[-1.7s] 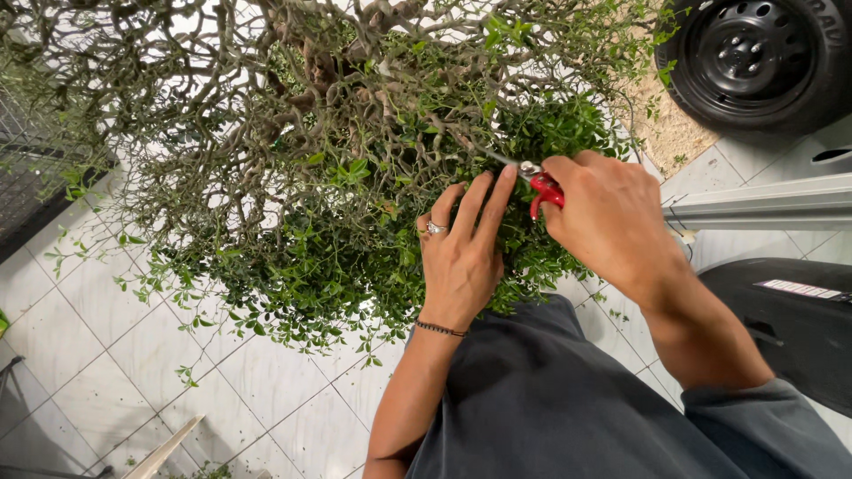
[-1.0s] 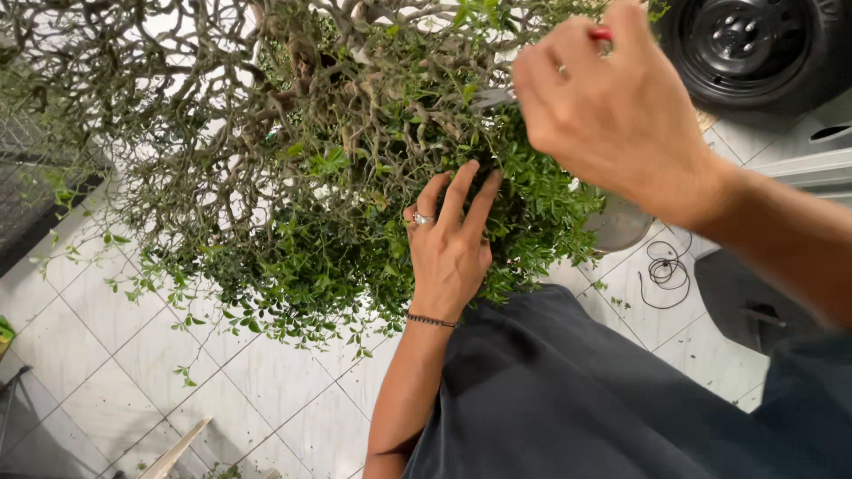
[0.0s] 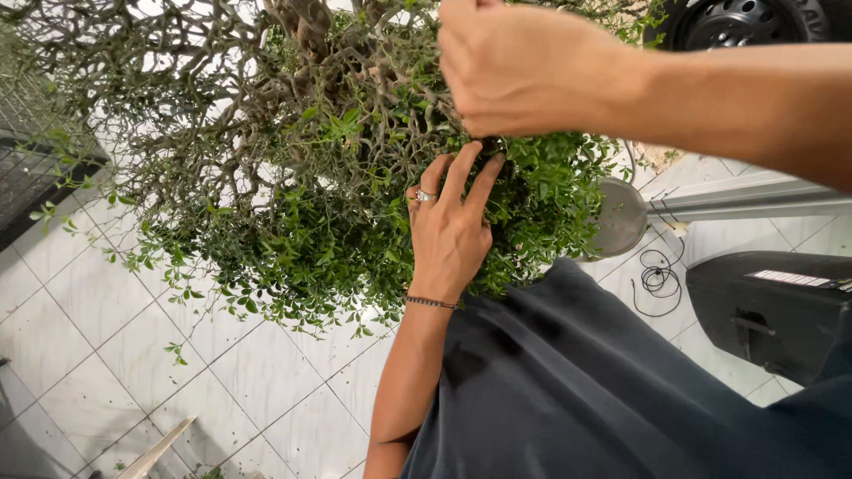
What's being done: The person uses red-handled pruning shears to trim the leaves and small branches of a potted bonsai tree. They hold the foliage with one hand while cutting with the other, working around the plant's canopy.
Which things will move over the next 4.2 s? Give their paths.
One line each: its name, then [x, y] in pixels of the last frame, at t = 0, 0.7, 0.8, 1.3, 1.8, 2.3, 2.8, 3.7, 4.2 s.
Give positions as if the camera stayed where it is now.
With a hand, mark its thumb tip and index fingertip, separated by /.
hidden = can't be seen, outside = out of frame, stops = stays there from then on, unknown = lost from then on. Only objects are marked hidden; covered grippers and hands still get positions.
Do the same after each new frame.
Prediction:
red-handled pruning shears: hidden [475, 28] [463, 38] [512, 60] [553, 79] [547, 83] [551, 82] [566, 63] [555, 70]
right hand: [480, 59]/[519, 60] [477, 71]/[506, 54] [491, 47]/[514, 56] [516, 40]/[557, 54] [587, 37]/[579, 50] [581, 43]/[557, 54] [591, 41]/[572, 54] [602, 0]/[574, 25] [586, 6]/[563, 35]

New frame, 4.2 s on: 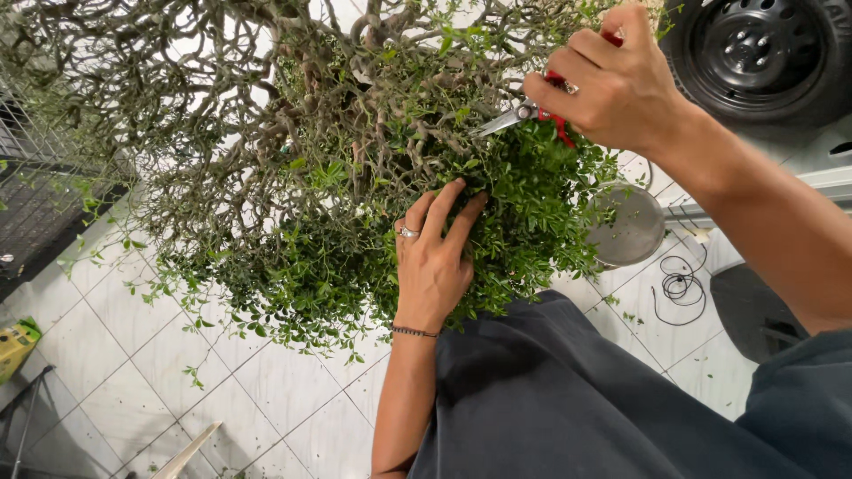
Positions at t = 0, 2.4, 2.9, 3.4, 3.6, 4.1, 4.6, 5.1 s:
red-handled pruning shears: [537, 112] hidden hidden hidden [530, 271] [498, 254] [511, 248] [505, 244]
left hand: [445, 235]/[480, 198] [469, 292]/[470, 274] [472, 224]/[471, 211] [456, 229]/[449, 213] [452, 216]/[438, 209] [435, 210]/[434, 201] [438, 207]/[439, 198] [441, 208]/[442, 200]

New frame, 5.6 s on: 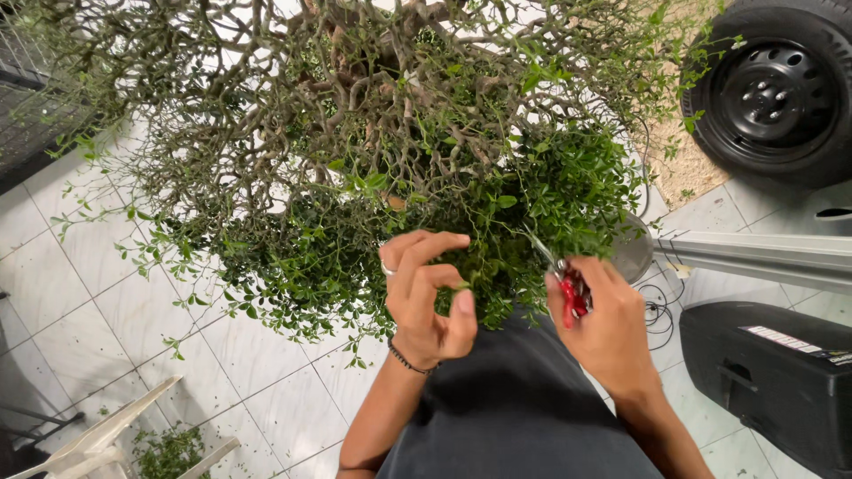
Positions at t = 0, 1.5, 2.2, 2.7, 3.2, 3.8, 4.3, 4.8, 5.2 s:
red-handled pruning shears: [564, 275] [544, 242] [560, 259] [548, 257] [545, 256] [544, 253] [543, 265] [532, 247] [538, 254]
left hand: [467, 293]/[466, 288] [488, 231]/[497, 209] [485, 229]/[494, 213] [484, 226]/[502, 209] [494, 208]/[500, 196] [498, 204]/[499, 197] [489, 220]/[489, 212] [483, 229]/[503, 209] [484, 223]/[512, 204]
right hand: [554, 279]/[563, 269] [534, 248]/[556, 270] [544, 268]/[545, 285] [528, 266]/[518, 278] [526, 266]/[527, 290] [518, 261]/[540, 294] [521, 268]/[529, 295] [509, 254]/[530, 291] [511, 263]/[526, 297]

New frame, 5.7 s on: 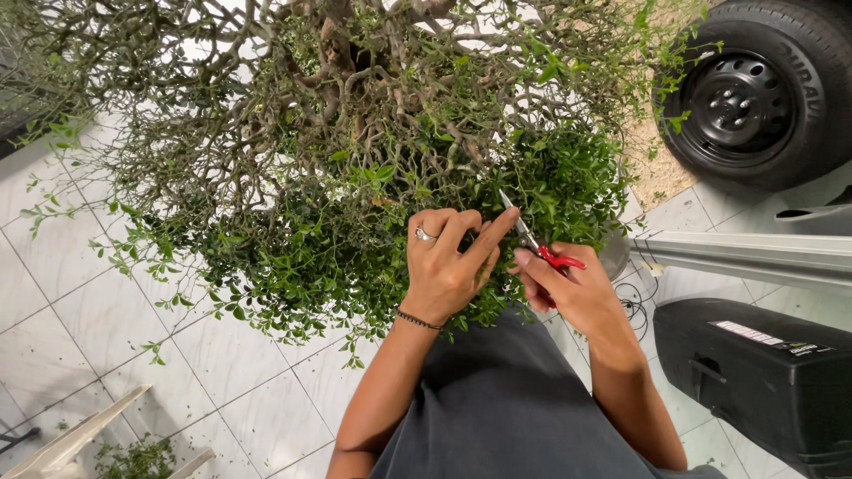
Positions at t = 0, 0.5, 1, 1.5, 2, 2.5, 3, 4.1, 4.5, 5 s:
left hand: [490, 206]/[515, 196] [487, 228]/[510, 212] [485, 224]/[508, 204] [482, 232]/[509, 213] [484, 231]/[512, 211] [481, 230]/[510, 213] [479, 232]/[510, 215] [473, 229]/[503, 211] stops
right hand: [516, 253]/[524, 289] [511, 253]/[514, 288] [509, 248]/[518, 287] [512, 257]/[512, 287] [518, 261]/[514, 286] [511, 260]/[517, 286] [518, 254]/[511, 280] [518, 257]/[508, 284] [519, 262]/[517, 289] [519, 265]/[519, 288]

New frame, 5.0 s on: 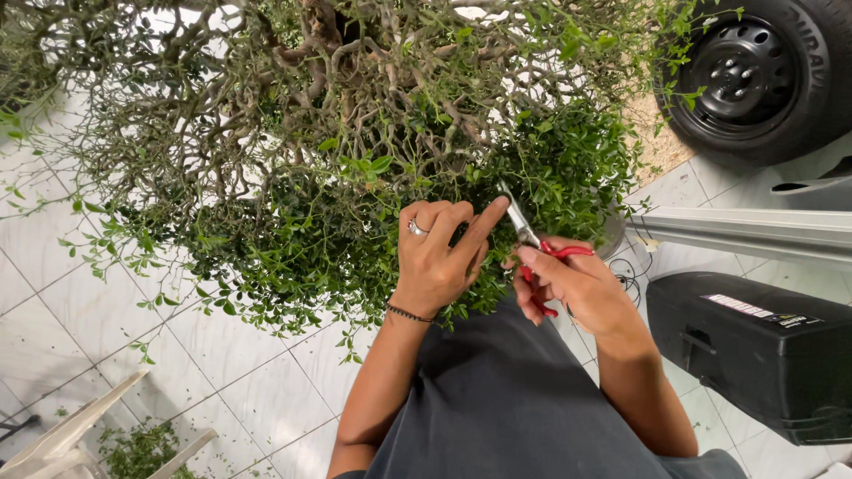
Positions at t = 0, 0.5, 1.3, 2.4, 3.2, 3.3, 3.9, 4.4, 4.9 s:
red-handled pruning shears: [532, 243] [524, 239] [519, 236] [527, 235] [545, 241] [549, 241] [546, 231] [572, 226] [571, 171]
right hand: [524, 253]/[523, 277] [515, 248]/[513, 271] [512, 247]/[509, 273] [522, 242]/[515, 262] [535, 256]/[535, 261] [537, 244]/[546, 232] [551, 243]/[555, 218] [579, 246]/[585, 215] [612, 193]/[596, 164]

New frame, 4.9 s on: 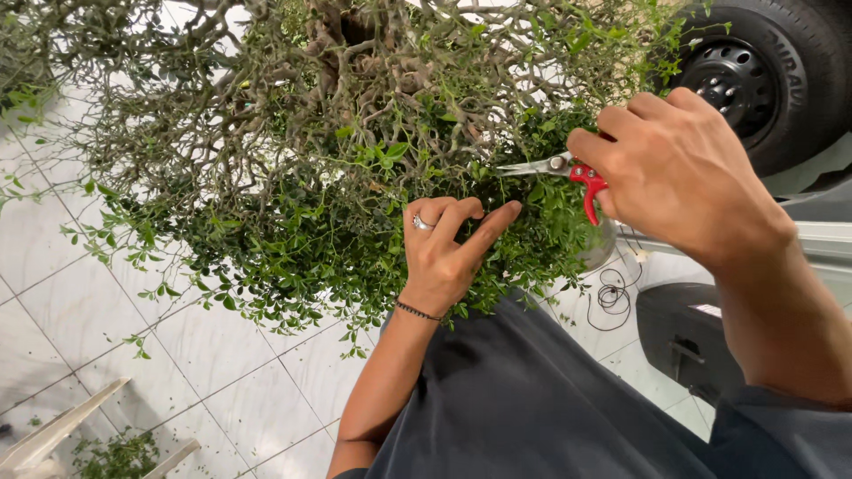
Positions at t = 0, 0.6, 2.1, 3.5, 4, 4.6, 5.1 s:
red-handled pruning shears: [572, 168] [568, 169] [565, 179] [562, 241] [537, 227] stops
right hand: [611, 190]/[597, 161] [610, 191]/[594, 167] [627, 191]/[591, 168] [563, 261]/[573, 230] [537, 244]/[551, 221] [550, 250]/[554, 215] [550, 250]/[551, 212]

